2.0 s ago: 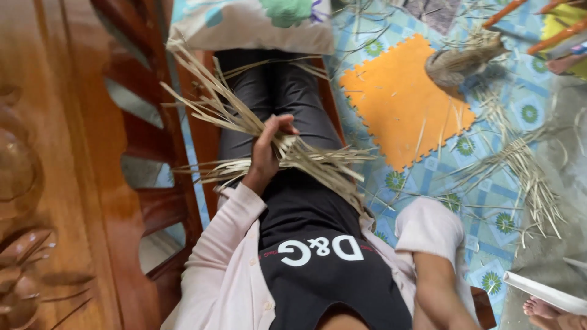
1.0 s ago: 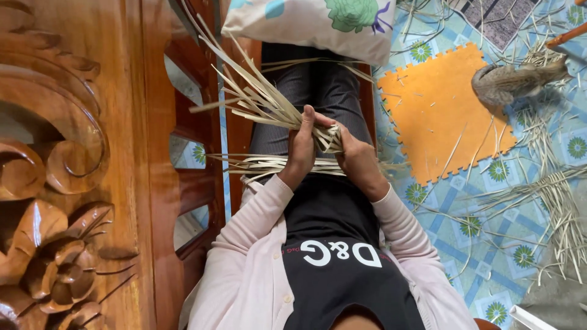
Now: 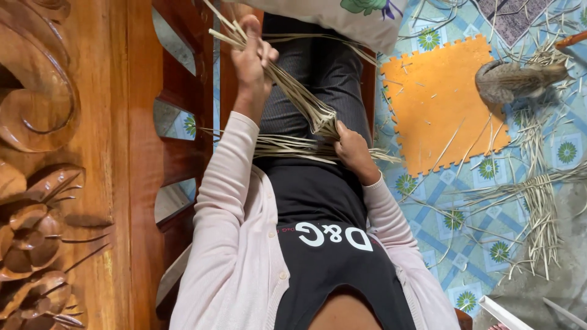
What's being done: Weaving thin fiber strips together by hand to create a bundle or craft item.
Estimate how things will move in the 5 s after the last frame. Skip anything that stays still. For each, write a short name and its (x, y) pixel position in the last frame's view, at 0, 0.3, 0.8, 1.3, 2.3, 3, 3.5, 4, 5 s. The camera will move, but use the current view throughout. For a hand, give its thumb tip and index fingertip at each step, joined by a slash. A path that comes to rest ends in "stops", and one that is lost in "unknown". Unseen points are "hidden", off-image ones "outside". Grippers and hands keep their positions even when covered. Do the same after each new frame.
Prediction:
partly woven palm strip piece: (323, 122) (324, 118) (326, 117) (320, 116) (339, 104) (338, 107) (322, 118) stops
left hand: (247, 25)/(257, 19) (251, 9)/outside (325, 113)/(319, 117) (304, 98)/(303, 109) (307, 110)/(311, 106) (320, 111)/(307, 106) (290, 65)/(299, 68) (239, 46)/(190, 26) (322, 105)/(318, 89)
right hand: (340, 141)/(338, 122) (337, 138)/(333, 116) (335, 138)/(334, 112) (338, 138)/(335, 118) (340, 112)/(330, 122) (335, 120)/(332, 125) (328, 135)/(324, 137) (328, 134)/(331, 141) (412, 162)/(408, 150)

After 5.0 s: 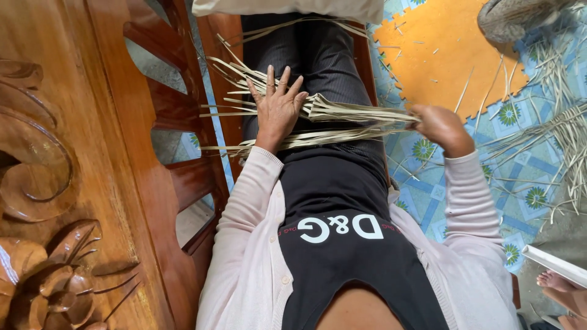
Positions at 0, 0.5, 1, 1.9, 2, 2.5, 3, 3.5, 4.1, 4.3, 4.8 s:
bunch of loose palm strips: (312, 138) (312, 138) (304, 144) (327, 98) (324, 99) (310, 102) (366, 96) (397, 130) (376, 94) (374, 88) (397, 116)
left hand: (307, 94)/(301, 79) (308, 86)/(298, 70) (273, 84)/(276, 70) (364, 137)/(356, 126) (360, 126)/(361, 105) (320, 90)/(332, 110) (335, 76)/(347, 73) (310, 73)/(316, 67) (302, 71)/(307, 67) (307, 69)/(312, 65) (273, 64)/(277, 55)
right hand: (415, 130)/(409, 119) (453, 102)/(464, 69) (315, 158)/(309, 126) (363, 132)/(350, 122) (356, 131)/(348, 133) (361, 134)/(355, 135) (437, 110)/(445, 109) (405, 139)/(392, 150) (387, 115)/(389, 122) (392, 111)/(410, 103) (432, 58)/(435, 51)

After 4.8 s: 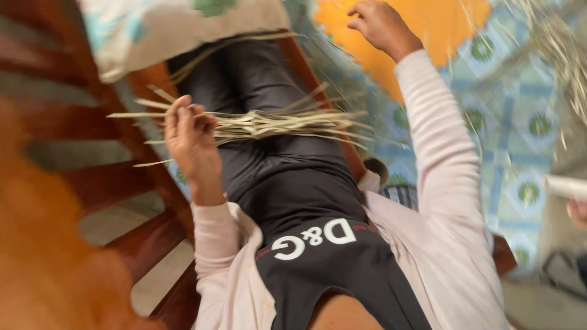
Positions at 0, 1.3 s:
partly woven palm strip piece: (254, 124) (222, 138)
left hand: (183, 111)/(184, 101) (238, 115)/(240, 108)
right hand: (351, 23)/(352, 14) (249, 116)/(251, 117)

